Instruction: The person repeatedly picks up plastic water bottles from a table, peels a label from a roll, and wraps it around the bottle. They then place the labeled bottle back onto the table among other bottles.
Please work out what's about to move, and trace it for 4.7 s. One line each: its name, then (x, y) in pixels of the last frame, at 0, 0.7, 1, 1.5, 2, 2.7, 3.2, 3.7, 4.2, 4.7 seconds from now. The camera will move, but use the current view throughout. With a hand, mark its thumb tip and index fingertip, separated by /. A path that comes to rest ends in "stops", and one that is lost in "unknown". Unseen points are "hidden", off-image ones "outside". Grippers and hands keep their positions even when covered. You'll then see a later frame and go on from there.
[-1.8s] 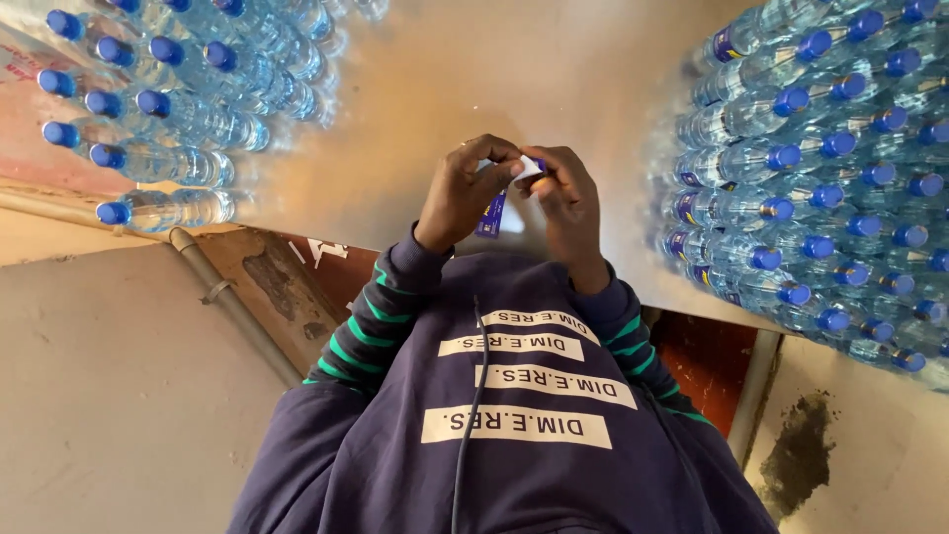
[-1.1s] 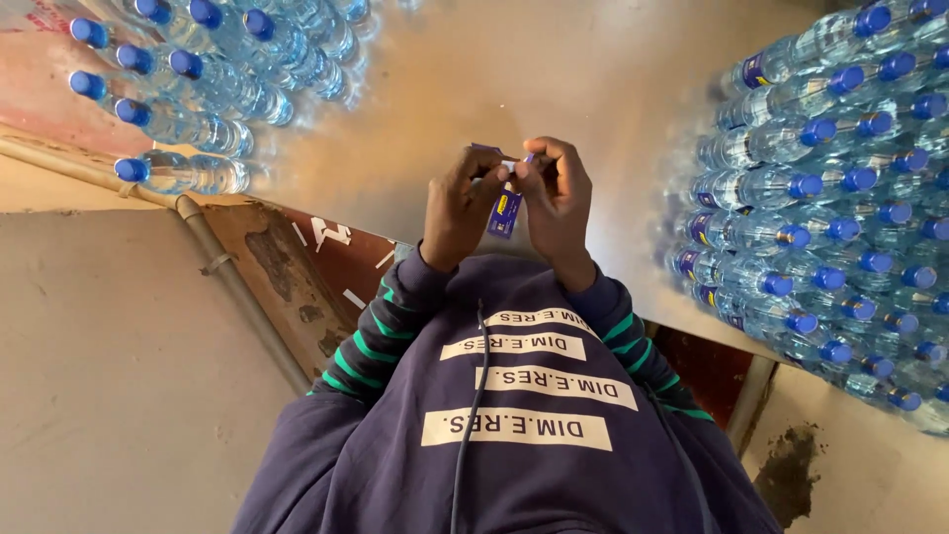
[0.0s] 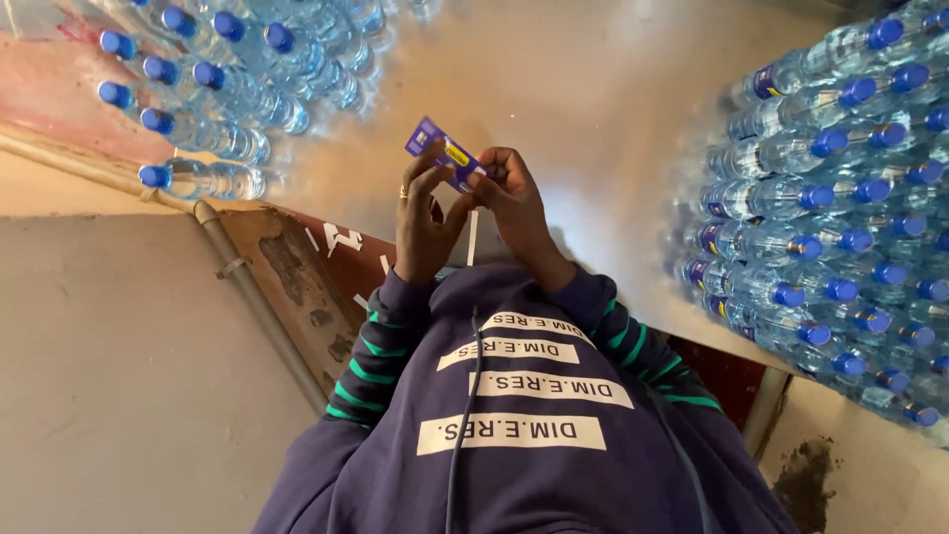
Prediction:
clear water bottle with blue cap: (322, 71) (346, 95) (460, 170) (477, 151) (474, 140) (475, 150) (468, 150) (477, 148) (508, 137) (613, 45)
purple and yellow bottle label: (448, 156) (548, 165) (497, 201) (482, 210) (480, 204) (481, 210) (476, 205) (486, 191) (515, 184) (615, 92)
left hand: (466, 195)/(444, 168) (372, 90)/(318, 93) (474, 175)/(446, 182) (472, 206)/(461, 215) (472, 202)/(459, 220) (469, 205)/(462, 214) (458, 203)/(458, 212) (463, 181)/(463, 173) (507, 128)/(515, 145) (616, 76)/(589, 39)
right hand: (472, 176)/(479, 164) (565, 176)/(569, 169) (515, 193)/(513, 183) (499, 196)/(496, 197) (502, 182)/(497, 187) (499, 189)/(503, 185) (490, 166)/(490, 184) (511, 175)/(482, 187) (522, 183)/(496, 185) (567, 197)/(560, 199)

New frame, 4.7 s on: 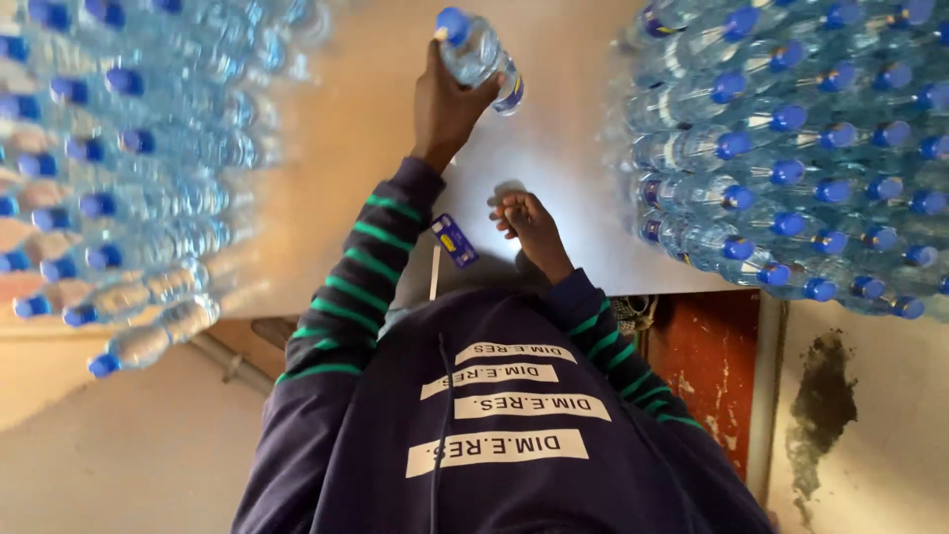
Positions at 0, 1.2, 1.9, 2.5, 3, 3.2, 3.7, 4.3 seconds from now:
purple and yellow bottle label: hidden hidden (465, 237) (459, 229) (436, 234) (441, 244) (438, 226) (435, 253)
left hand: (503, 79)/(462, 50) outside (414, 298)/(410, 294) (455, 229)/(454, 210) (431, 229)/(415, 215) (427, 233)/(430, 220) (374, 234)/(375, 243) (446, 252)/(439, 248)
right hand: (506, 206)/(503, 204) (544, 166)/(536, 168) (449, 217)/(455, 217) (463, 225)/(455, 245) (455, 223)/(450, 213) (453, 227)/(453, 230) (460, 223)/(472, 234) (449, 259)/(440, 235)

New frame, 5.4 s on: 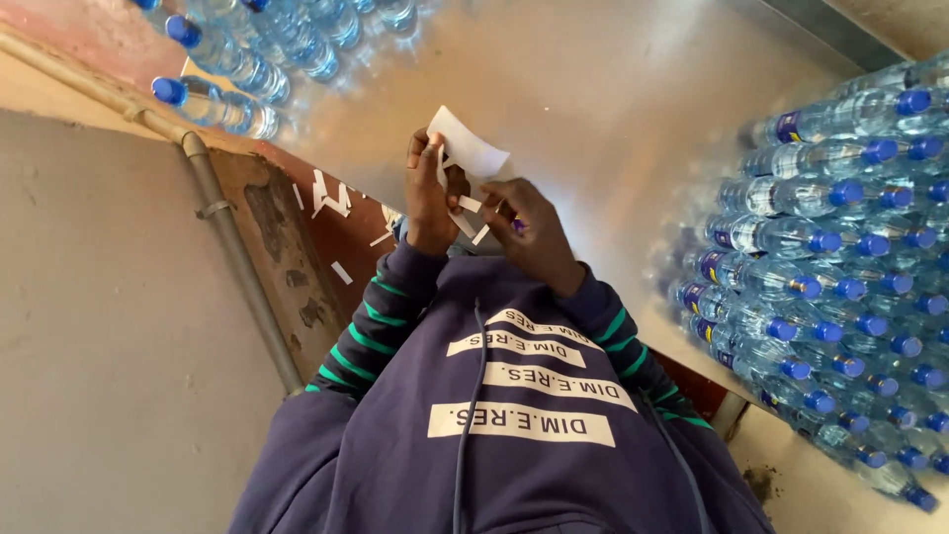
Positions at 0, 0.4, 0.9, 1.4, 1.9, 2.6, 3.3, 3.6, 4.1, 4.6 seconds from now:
clear water bottle with blue cap: (220, 108) (220, 108) (220, 108) (272, 130) (463, 134) (464, 100) (458, 97) (460, 105) (462, 111) (461, 118)
purple and yellow bottle label: (467, 142) (459, 179) (484, 188) (517, 180) (486, 196) (475, 195) (474, 192) (475, 196) (473, 198) (464, 193)
left hand: (436, 144)/(443, 139) (480, 202)/(486, 198) (399, 227)/(366, 201) (304, 137)/(270, 120) (480, 163)/(456, 169) (463, 191)/(456, 198) (461, 187)/(454, 195) (462, 190)/(456, 198) (453, 190)/(451, 197) (442, 186)/(445, 192)
right hand: (489, 206)/(485, 184) (496, 189)/(506, 172) (514, 189)/(518, 183) (542, 180)/(547, 173) (507, 188)/(507, 183) (495, 177)/(495, 178) (493, 173)/(494, 176) (493, 175)/(493, 177) (495, 168)/(492, 181) (482, 171)/(484, 182)

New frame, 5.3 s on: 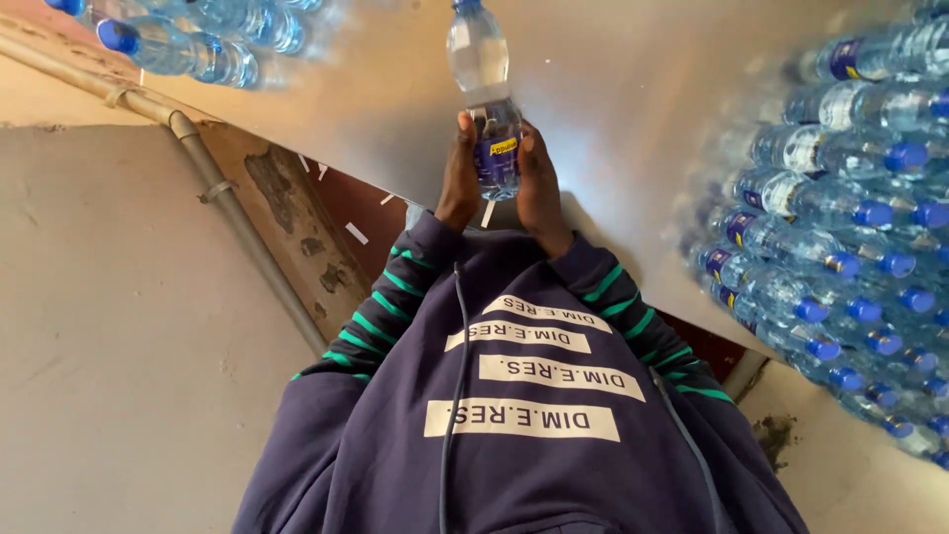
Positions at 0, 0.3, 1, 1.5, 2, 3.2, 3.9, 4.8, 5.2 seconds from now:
clear water bottle with blue cap: (485, 101) (522, 97) (639, 98) outside hidden hidden hidden hidden hidden
purple and yellow bottle label: (498, 156) (531, 167) hidden hidden hidden hidden hidden hidden hidden
purple and yellow bottle label: hidden hidden hidden hidden hidden (522, 174) (537, 159) (552, 156) (556, 175)
left hand: (462, 114)/(509, 101) (487, 92)/(540, 74) (645, 136)/(650, 59) outside (895, 11)/outside (429, 135)/(427, 124) (539, 138)/(534, 123) (492, 136)/(485, 110) (540, 162)/(544, 163)
right hand: (531, 134)/(510, 112) (561, 128)/(540, 110) (645, 153)/(628, 141) (661, 199)/(647, 197) (644, 182)/(641, 178) (520, 146)/(528, 145) (567, 161)/(560, 155) (577, 157)/(571, 165) (559, 185)/(555, 166)

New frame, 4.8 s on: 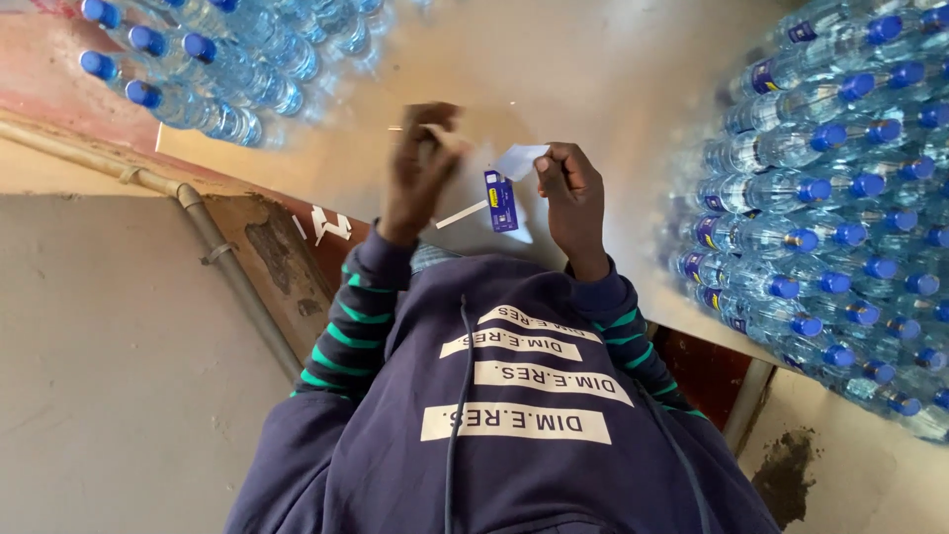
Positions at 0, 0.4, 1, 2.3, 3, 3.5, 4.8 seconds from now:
clear water bottle with blue cap: (249, 77) (249, 77) (249, 77) (249, 77) (374, 131) (466, 69) (517, 112)
purple and yellow bottle label: (520, 160) (523, 169) (363, 133) (478, 189) (482, 203) (510, 169) (503, 217)
left hand: (464, 140)/(456, 120) (509, 159)/(513, 162) (343, 138)/(346, 138) (331, 191)/(324, 204) (396, 130)/(395, 135) (479, 92)/(496, 84) (473, 138)/(534, 126)
right hand: (542, 157)/(538, 167) (526, 173)/(522, 165) (567, 149)/(550, 143) (507, 185)/(501, 178) (502, 184)/(503, 180) (556, 145)/(554, 147) (559, 157)/(540, 153)

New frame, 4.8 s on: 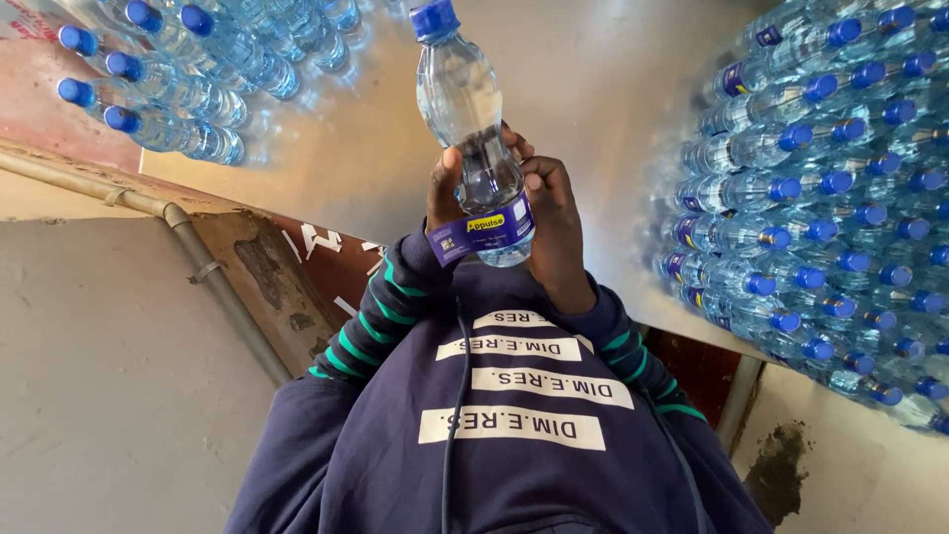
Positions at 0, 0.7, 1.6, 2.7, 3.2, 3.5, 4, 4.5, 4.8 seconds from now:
clear water bottle with blue cap: (473, 141) (570, 114) (641, 120) outside outside outside outside hidden hidden
purple and yellow bottle label: (482, 231) (534, 195) (577, 210) hidden hidden hidden hidden hidden hidden
left hand: (449, 154)/(510, 140) (441, 209)/(526, 101) (546, 165)/(600, 119) (771, 4)/outside (754, 33)/outside (740, 34)/outside (774, 53)/outside (542, 62)/(548, 26) (429, 188)/(424, 185)
right hand: (532, 172)/(514, 168) (600, 191)/(571, 130) (630, 194)/(598, 151) (617, 184)/(614, 182) (605, 169)/(599, 170) (597, 183)/(598, 180) (606, 177)/(603, 172) (519, 172)/(522, 162) (465, 199)/(479, 168)

